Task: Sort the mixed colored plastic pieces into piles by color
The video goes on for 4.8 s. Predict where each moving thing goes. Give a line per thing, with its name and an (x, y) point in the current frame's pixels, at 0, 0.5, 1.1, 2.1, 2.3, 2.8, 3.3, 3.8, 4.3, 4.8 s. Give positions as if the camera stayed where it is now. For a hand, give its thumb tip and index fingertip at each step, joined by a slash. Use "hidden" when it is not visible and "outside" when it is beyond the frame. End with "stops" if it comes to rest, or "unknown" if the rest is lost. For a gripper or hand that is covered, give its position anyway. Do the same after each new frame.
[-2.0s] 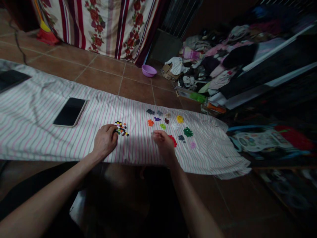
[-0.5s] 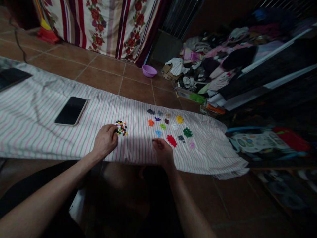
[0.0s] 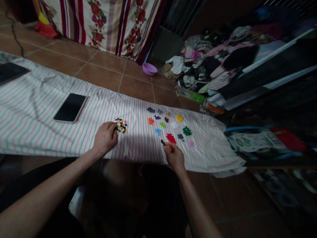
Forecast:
small black plastic piece: hidden hidden hidden hidden hidden (126, 124) (127, 127) (128, 127) (143, 137) (168, 143)
left hand: (116, 131)/(118, 127) (116, 131)/(119, 127) (116, 131)/(120, 126) (115, 131)/(118, 126) (114, 130)/(118, 126) (114, 130)/(117, 127) (124, 133)/(124, 130) (124, 132)/(126, 133) stops
right hand: (165, 147)/(165, 145) (164, 144)/(165, 142) (161, 143)/(159, 139) (149, 132)/(146, 130) (134, 128)/(131, 126) (128, 126)/(124, 124) (129, 128)/(127, 127) (130, 129)/(129, 128) (143, 140)/(142, 138) (168, 146)/(167, 144)

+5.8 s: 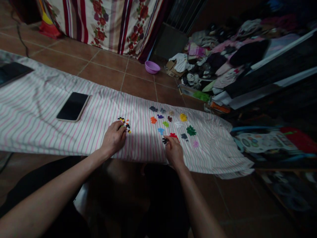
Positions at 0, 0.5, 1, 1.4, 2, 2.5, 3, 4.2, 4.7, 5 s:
small yellow plastic piece: hidden (130, 132) (130, 132) (130, 132) (131, 133) (134, 131) (141, 131) (192, 119) hidden hidden
left hand: (125, 131)/(127, 130) (120, 131)/(122, 129) (113, 129)/(117, 129) (116, 131)/(118, 131) (116, 131)/(119, 132) (117, 131)/(120, 133) (125, 133)/(120, 119) (126, 133)/(122, 120) (126, 133)/(121, 121) (126, 133)/(120, 119)
right hand: (169, 144)/(163, 137) (162, 139)/(157, 135) (133, 135)/(129, 132) (130, 133)/(129, 131) (132, 133)/(130, 133) (135, 133)/(133, 133) (142, 132)/(141, 131) (192, 119)/(192, 119) (192, 118)/(191, 117) (178, 113)/(176, 112)

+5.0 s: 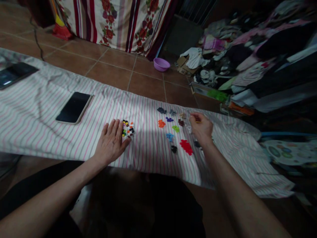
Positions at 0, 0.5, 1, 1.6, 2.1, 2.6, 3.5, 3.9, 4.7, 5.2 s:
small yellow plastic piece: hidden hidden (123, 134) (134, 130) (144, 129) (175, 125) (195, 119) (194, 119) hidden hidden
left hand: (129, 138)/(122, 122) (124, 141)/(119, 123) (123, 141)/(119, 124) (125, 140)/(120, 122) (130, 137)/(124, 120) stops
right hand: (191, 116)/(189, 115) (129, 133)/(125, 132) (124, 136)/(120, 136) (135, 131)/(134, 130) (145, 130)/(143, 128) (176, 128)/(174, 125) (197, 122)/(195, 120) (197, 120)/(194, 119) (176, 114)/(171, 112) (131, 123)/(130, 125)

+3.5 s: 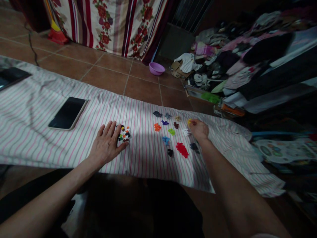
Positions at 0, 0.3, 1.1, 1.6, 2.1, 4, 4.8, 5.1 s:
small yellow plastic piece: hidden hidden hidden hidden (123, 127) (183, 122) (195, 121) hidden
right hand: (191, 124)/(190, 122) (191, 123)/(189, 122) (171, 118)/(167, 116) (127, 128)/(125, 129) (124, 129)/(123, 129) (182, 123)/(183, 122) (197, 123)/(195, 122) (196, 124)/(192, 123)

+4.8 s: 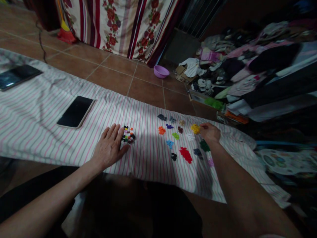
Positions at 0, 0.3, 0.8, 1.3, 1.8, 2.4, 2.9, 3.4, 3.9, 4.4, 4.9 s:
small white plastic piece: hidden hidden hidden hidden (131, 131) (137, 132) (143, 138) (154, 139) (178, 140) (193, 139) (192, 137)
right hand: (202, 128)/(200, 127) (200, 130)/(197, 129) (203, 128)/(197, 127) (156, 125)/(152, 124) (135, 133)/(130, 132) (137, 134)/(136, 134) (143, 141)/(143, 140) (155, 142)/(154, 141) (178, 141)/(177, 139) (196, 140)/(194, 138) (195, 138)/(192, 136)

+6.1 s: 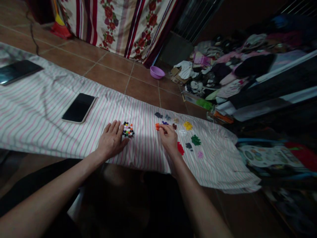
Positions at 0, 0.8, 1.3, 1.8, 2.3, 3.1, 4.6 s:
small white plastic piece: hidden (132, 134) (132, 134) (134, 134) (134, 134) (143, 133) (187, 132)
right hand: (161, 128)/(157, 126) (133, 135)/(131, 132) (133, 136)/(132, 135) (135, 136)/(133, 134) (134, 135)/(133, 134) (144, 134)/(141, 132) (189, 132)/(187, 131)

